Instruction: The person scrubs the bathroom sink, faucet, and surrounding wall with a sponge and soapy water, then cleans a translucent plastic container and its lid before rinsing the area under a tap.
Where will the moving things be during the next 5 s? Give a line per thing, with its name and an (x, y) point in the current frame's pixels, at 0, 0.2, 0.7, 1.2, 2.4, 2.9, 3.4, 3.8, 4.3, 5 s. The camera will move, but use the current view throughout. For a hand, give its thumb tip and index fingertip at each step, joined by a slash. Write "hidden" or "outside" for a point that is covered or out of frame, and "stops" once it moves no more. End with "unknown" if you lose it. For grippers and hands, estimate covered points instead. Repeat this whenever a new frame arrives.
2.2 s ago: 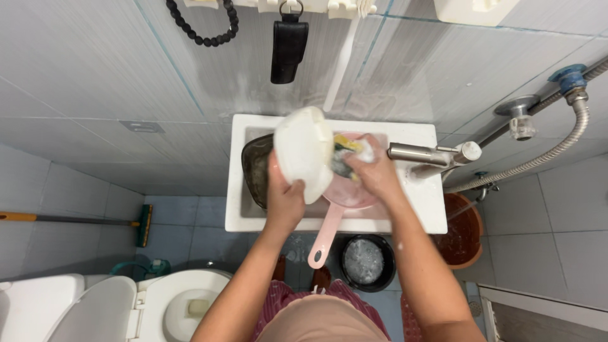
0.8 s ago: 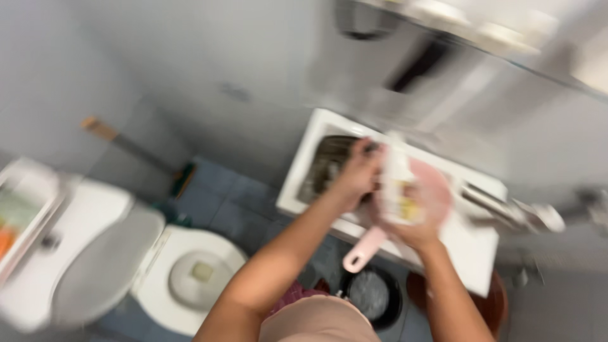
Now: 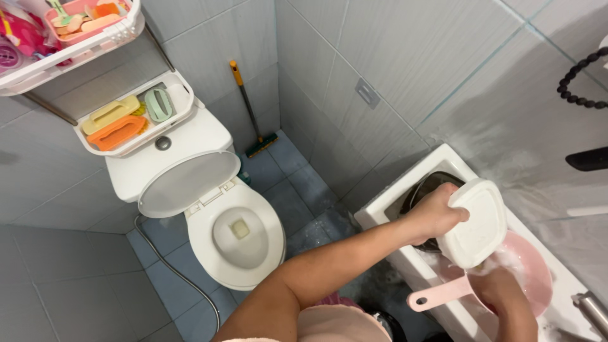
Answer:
white plastic lid: (473, 223) (475, 224) (508, 245) (522, 256) (496, 232) (476, 233) (501, 235) (515, 242) (512, 259) (490, 233)
yellow sponge: (505, 257) (508, 251) (540, 248) (513, 239) (473, 241) (514, 232) (543, 222) (549, 242) (561, 249) (508, 218)
left hand: (468, 215)/(463, 197) (478, 220)/(474, 208) (491, 256)/(512, 227) (495, 258)/(521, 228) (483, 218)/(485, 198) (495, 247)/(486, 230) (493, 247)/(512, 222) (495, 253)/(503, 229) (525, 262)/(528, 244) (484, 219)/(489, 217)
right hand: (458, 263)/(469, 251) (493, 250)/(510, 243) (514, 251)/(546, 243) (511, 253)/(523, 238) (473, 254)/(474, 249) (502, 235)/(514, 228) (538, 228)/(532, 220) (571, 237)/(560, 233) (571, 239)/(558, 240) (490, 233)/(516, 209)

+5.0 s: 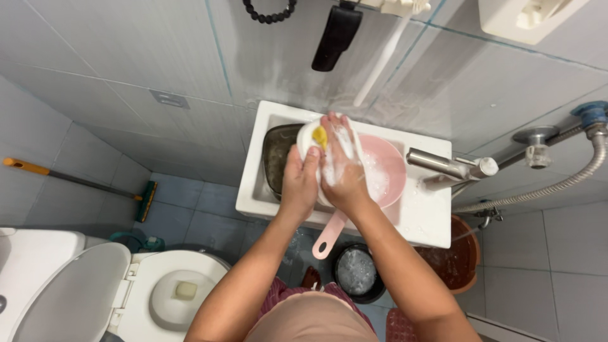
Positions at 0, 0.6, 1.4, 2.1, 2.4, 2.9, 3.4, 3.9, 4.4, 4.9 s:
white plastic lid: (325, 157) (325, 167) (316, 162) (309, 159) (317, 161) (326, 167) (234, 172) (222, 293) outside outside
yellow sponge: (321, 139) (365, 139) (361, 146) (313, 174) (358, 151) (311, 171) (334, 178) (355, 183) (373, 188) (373, 188)
dark translucent plastic container: (281, 158) (281, 158) (281, 158) (281, 158) (281, 158) (281, 158) (281, 158) (293, 162) (250, 308) (301, 333)
left hand: (310, 151)/(318, 144) (316, 163)/(308, 154) (301, 162)/(303, 148) (299, 192)/(303, 150) (301, 161)/(301, 147) (299, 148)/(312, 147) (215, 191)/(205, 161) (205, 298)/(197, 297) outside outside
right hand: (319, 159)/(320, 127) (355, 145)/(367, 130) (350, 148)/(361, 133) (315, 193)/(311, 181) (352, 156)/(364, 148) (312, 191)/(307, 178) (333, 176)/(332, 168) (312, 191)/(312, 182) (280, 335)/(275, 327) outside/(322, 341)

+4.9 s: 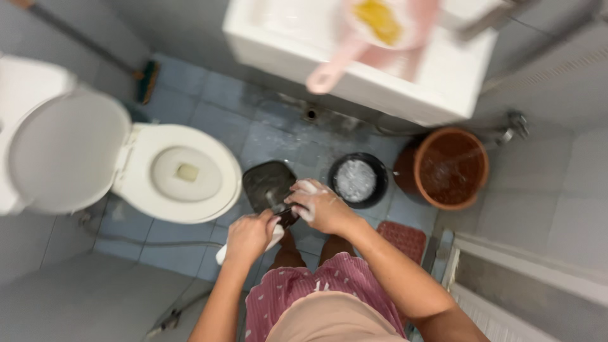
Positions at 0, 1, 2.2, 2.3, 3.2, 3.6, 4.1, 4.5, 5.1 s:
white plastic lid: (251, 244) (404, 235) (381, 226) (383, 223) (403, 227) (406, 220) (405, 220) (407, 217) (382, 216)
dark translucent plastic container: (271, 190) (448, 203) (408, 204) (411, 202) (414, 200) (411, 194) (400, 198) (405, 191) (403, 193)
left hand: (277, 218)/(269, 217) (426, 230)/(418, 225) (404, 221)/(400, 223) (405, 220)/(404, 221) (402, 202)/(399, 206) (397, 201)/(398, 206) (384, 207)/(385, 207) (396, 202)/(397, 207) (403, 223)/(402, 221)
right hand: (297, 209)/(291, 199) (468, 255)/(462, 252) (446, 188)/(443, 187) (446, 181)/(447, 180) (421, 217)/(415, 215) (435, 181)/(432, 183) (412, 217)/(419, 210) (437, 180)/(436, 179) (421, 202)/(415, 205)

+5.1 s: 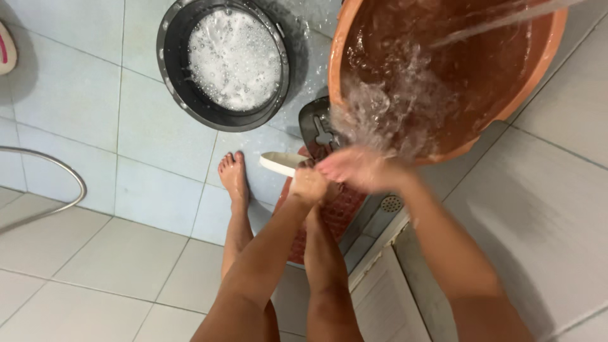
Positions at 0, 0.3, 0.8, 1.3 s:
white plastic lid: (285, 165) (271, 178) (267, 183) (305, 217)
dark translucent plastic container: (321, 128) (323, 140) (318, 155) (332, 180)
left hand: (320, 183)/(322, 176) (312, 184)/(321, 169) (316, 180)/(323, 175) (332, 189)/(328, 186)
right hand: (332, 165)/(325, 166) (399, 102)/(402, 93) (348, 158)/(337, 149) (343, 195)/(339, 186)

